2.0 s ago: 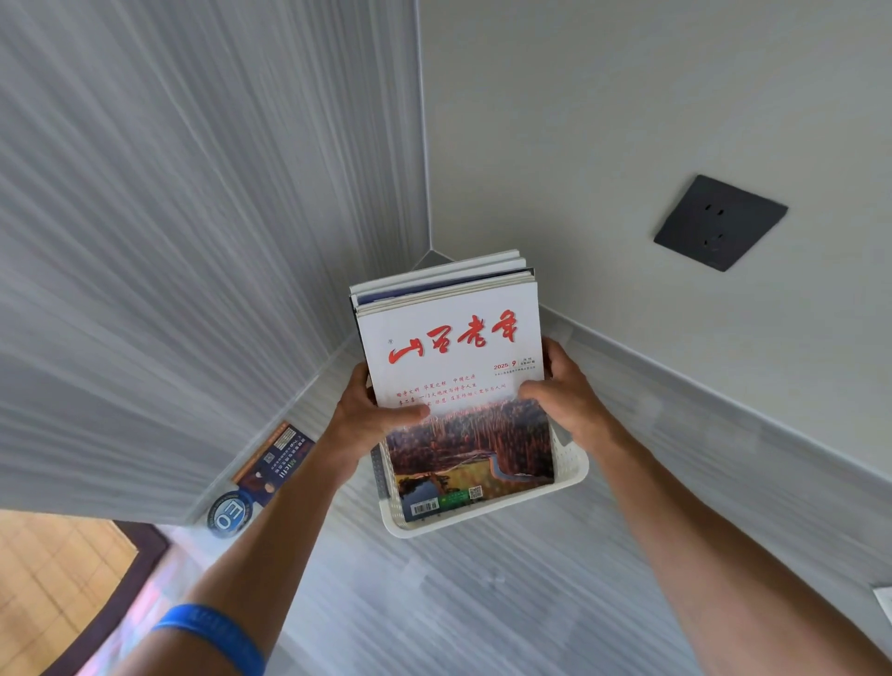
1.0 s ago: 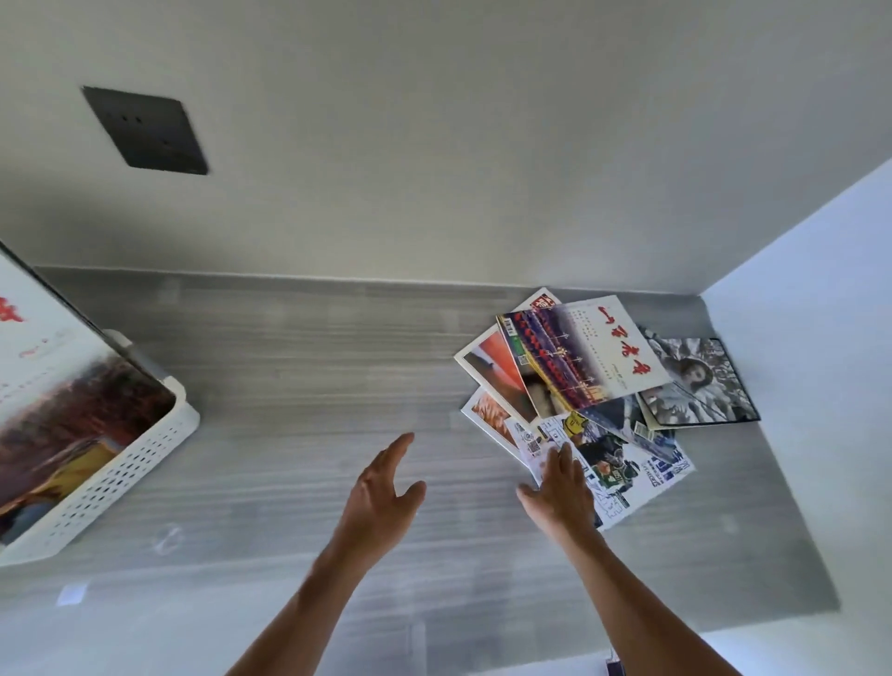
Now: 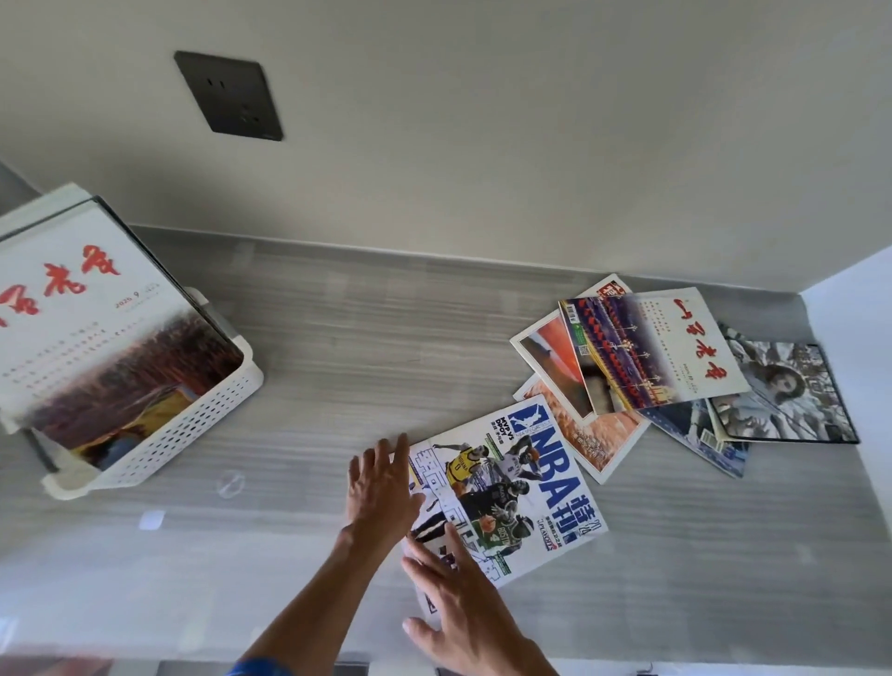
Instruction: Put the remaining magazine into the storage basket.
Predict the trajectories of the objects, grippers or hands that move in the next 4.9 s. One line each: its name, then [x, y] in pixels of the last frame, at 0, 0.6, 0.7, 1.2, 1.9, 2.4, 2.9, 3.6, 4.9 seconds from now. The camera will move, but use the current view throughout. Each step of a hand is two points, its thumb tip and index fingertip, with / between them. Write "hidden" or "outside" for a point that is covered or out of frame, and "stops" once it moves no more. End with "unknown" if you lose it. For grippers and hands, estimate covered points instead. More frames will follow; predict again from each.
NBA magazine: [502, 495] [458, 510] [419, 504] [92, 363] [92, 343] stops
magazine with pink field cover: [592, 425] [592, 425] [592, 425] [592, 425] [592, 425] [592, 425] [533, 440] [436, 497] [114, 319]
left hand: [422, 488]/[403, 431] [415, 483]/[423, 488] [390, 493]/[392, 503] outside/[1, 417] outside [389, 423]/[383, 366] [417, 449]/[413, 399] [381, 494]/[363, 446] outside
right hand: [410, 608]/[412, 541] [443, 541]/[466, 480] [443, 504]/[486, 442] [208, 347]/[172, 329] [197, 330]/[196, 313] [499, 436]/[525, 399] [435, 497]/[493, 451] [418, 522]/[429, 470] [132, 310]/[108, 307]

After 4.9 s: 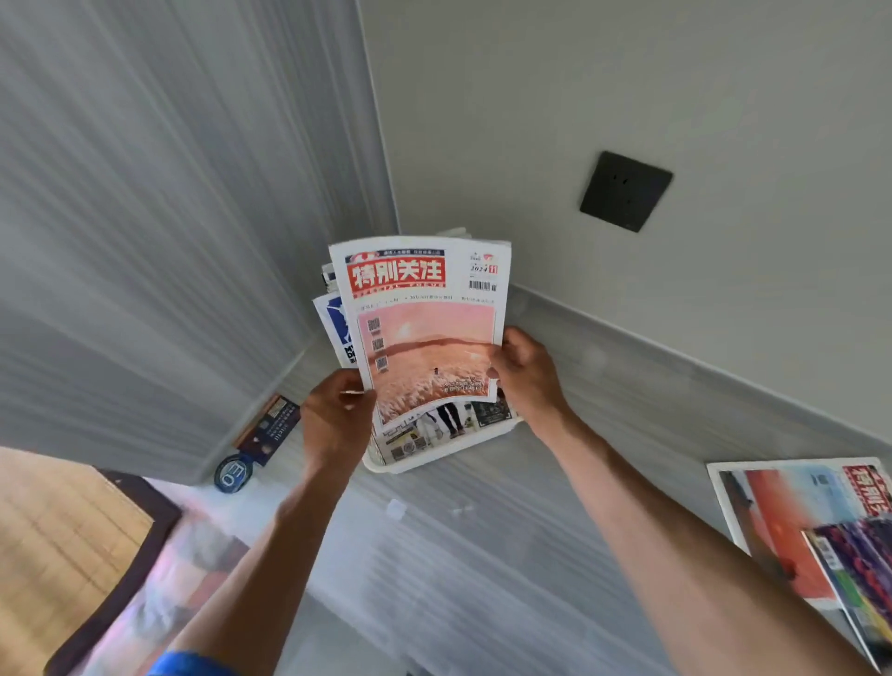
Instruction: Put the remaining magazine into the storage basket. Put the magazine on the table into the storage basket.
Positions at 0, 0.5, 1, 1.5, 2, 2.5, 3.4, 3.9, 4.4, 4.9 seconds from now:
magazine with pink field cover: [425, 332] [424, 374] [376, 353] [376, 353] [376, 353] [376, 353] hidden hidden hidden hidden
magazine with blue and red cover: [787, 518] [787, 518] [811, 519] [661, 552] [650, 547] [495, 349] [426, 364] stops
magazine with purple night scene cover: [857, 578] [857, 578] [857, 578] [857, 578] [857, 578] [857, 578] [857, 578] outside [822, 591] [660, 580]
left hand: [372, 393]/[380, 383] [392, 413]/[375, 420] [595, 490]/[594, 500] [591, 551]/[571, 506] [588, 517]/[596, 514] [407, 390]/[414, 369] [468, 430]/[446, 382] [676, 579]/[677, 509] [643, 592]/[644, 536] [612, 590]/[599, 548]
right hand: [489, 347]/[480, 340] [510, 385]/[502, 364] [741, 560]/[795, 548] outside/[605, 626] [640, 586]/[635, 570] [546, 379]/[540, 377] [572, 452]/[571, 414] [831, 629]/outside [733, 635]/[768, 596] outside/[636, 640]

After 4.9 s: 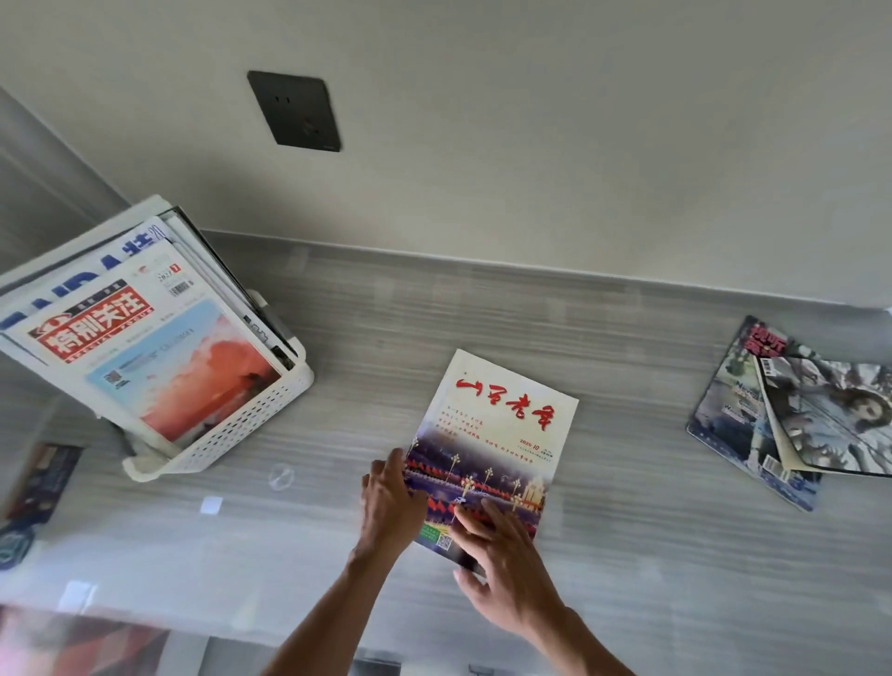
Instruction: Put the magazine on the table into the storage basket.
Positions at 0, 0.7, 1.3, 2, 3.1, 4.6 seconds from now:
magazine with purple night scene cover: [488, 460] [367, 331] [221, 341] [196, 350] stops
English magazine with pink title: [746, 411] [746, 411] [746, 411] [746, 411] [669, 408] [317, 388]
left hand: [417, 489]/[407, 458] [261, 403]/[260, 378] [104, 415]/[111, 393] [291, 406]/[283, 364] [497, 466]/[496, 417] [230, 420]/[237, 405]
right hand: [456, 559]/[449, 520] [392, 362]/[387, 365] [238, 325]/[229, 335] [368, 387]/[383, 353] [558, 468]/[598, 434] [361, 391]/[351, 383]

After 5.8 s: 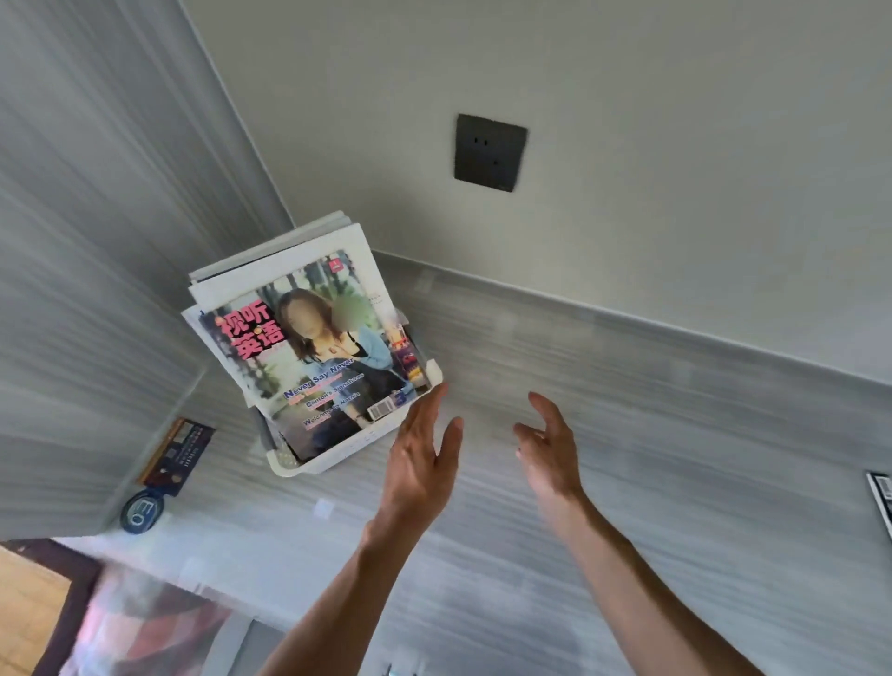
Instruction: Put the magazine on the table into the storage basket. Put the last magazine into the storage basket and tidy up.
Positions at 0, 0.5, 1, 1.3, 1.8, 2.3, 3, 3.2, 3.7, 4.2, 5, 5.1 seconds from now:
white perforated storage basket: [360, 439] [360, 439] [360, 439] [360, 439] [360, 439] [360, 439] [360, 439] [360, 439] [360, 439] [383, 456] [363, 434] [365, 435]
magazine stack with forest cover: [272, 244] [272, 244] [272, 244] [272, 244] [272, 244] [272, 244] [272, 244] [272, 244] [261, 246] [278, 268] [313, 316] [326, 335]
magazine with purple night scene cover: [286, 262] [286, 262] [286, 262] [286, 262] [286, 262] [286, 262] [286, 262] [286, 262] [260, 259] [278, 285] [328, 350] [339, 368]
black-bordered magazine with reaching hands: outside outside outside [715, 487] [530, 508] [458, 450] [295, 351] [300, 358] [303, 358] [313, 382] [343, 384] [355, 391]
left hand: [468, 421]/[456, 384] [726, 500]/[705, 464] [667, 506]/[656, 484] [603, 501]/[592, 473] [478, 510]/[470, 510] [391, 459]/[410, 461] [257, 392]/[260, 408] [266, 408]/[254, 415] [271, 349]/[253, 324] [280, 369]/[254, 344] [297, 417]/[264, 382] [300, 426]/[270, 393]
right hand: [530, 432]/[540, 399] [840, 566]/[874, 546] [804, 536]/[848, 519] [603, 574]/[618, 518] [515, 606]/[504, 571] [484, 463]/[495, 444] [340, 339]/[349, 326] [366, 347]/[368, 317] [323, 310]/[331, 278] [343, 354]/[349, 315] [361, 383]/[359, 344] [365, 396]/[363, 359]

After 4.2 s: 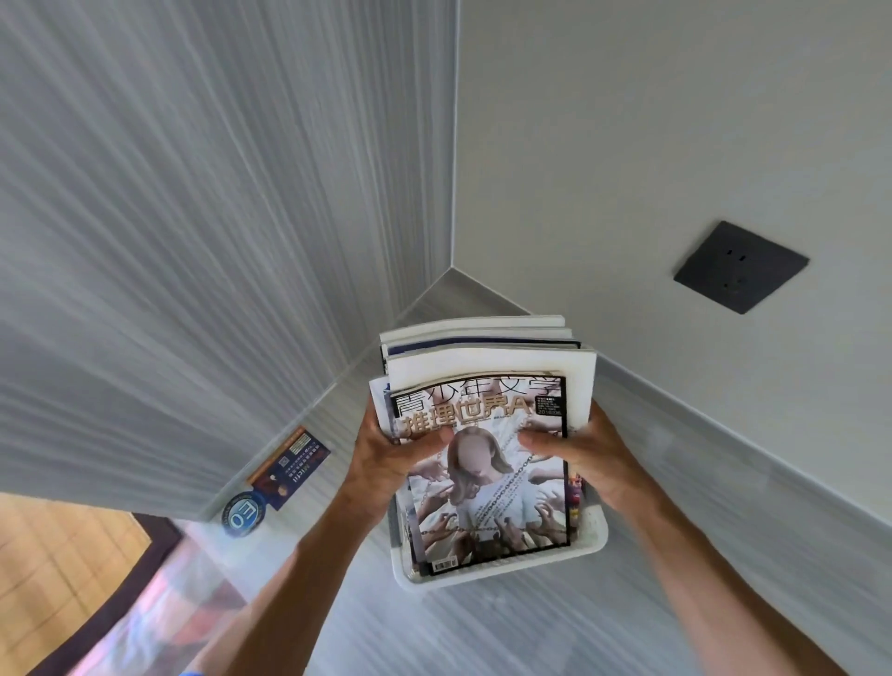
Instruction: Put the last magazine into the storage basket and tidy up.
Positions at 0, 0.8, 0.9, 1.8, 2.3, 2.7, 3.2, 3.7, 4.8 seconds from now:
white perforated storage basket: [502, 557] [490, 527] [490, 528] [393, 552] [302, 512] [286, 494] [252, 497] [225, 516] [225, 516]
magazine stack with forest cover: [477, 332] [499, 395] [504, 419] [373, 413] [237, 379] [211, 350] stops
magazine with purple night scene cover: [491, 362] [515, 443] [517, 464] [412, 446] [298, 403] [277, 371] [257, 373] [265, 369] [266, 373]
black-bordered magazine with reaching hands: [482, 471] [508, 481] [515, 491] [403, 488] [303, 446] [290, 423] [282, 421] [292, 421] [290, 425]
left hand: [451, 444]/[423, 399] [450, 501]/[416, 439] [448, 510]/[415, 450] [343, 539]/[312, 487] [262, 516]/[221, 484] [242, 484]/[184, 476] [233, 482]/[173, 462] [136, 482]/[174, 464] [199, 462]/[139, 457]
right hand: [522, 450]/[530, 402] [535, 493]/[537, 441] [534, 508]/[533, 457] [415, 504]/[413, 454] [349, 431]/[341, 410] [330, 407]/[315, 387] [306, 394]/[278, 355] [340, 395]/[334, 356] [335, 374]/[314, 409]

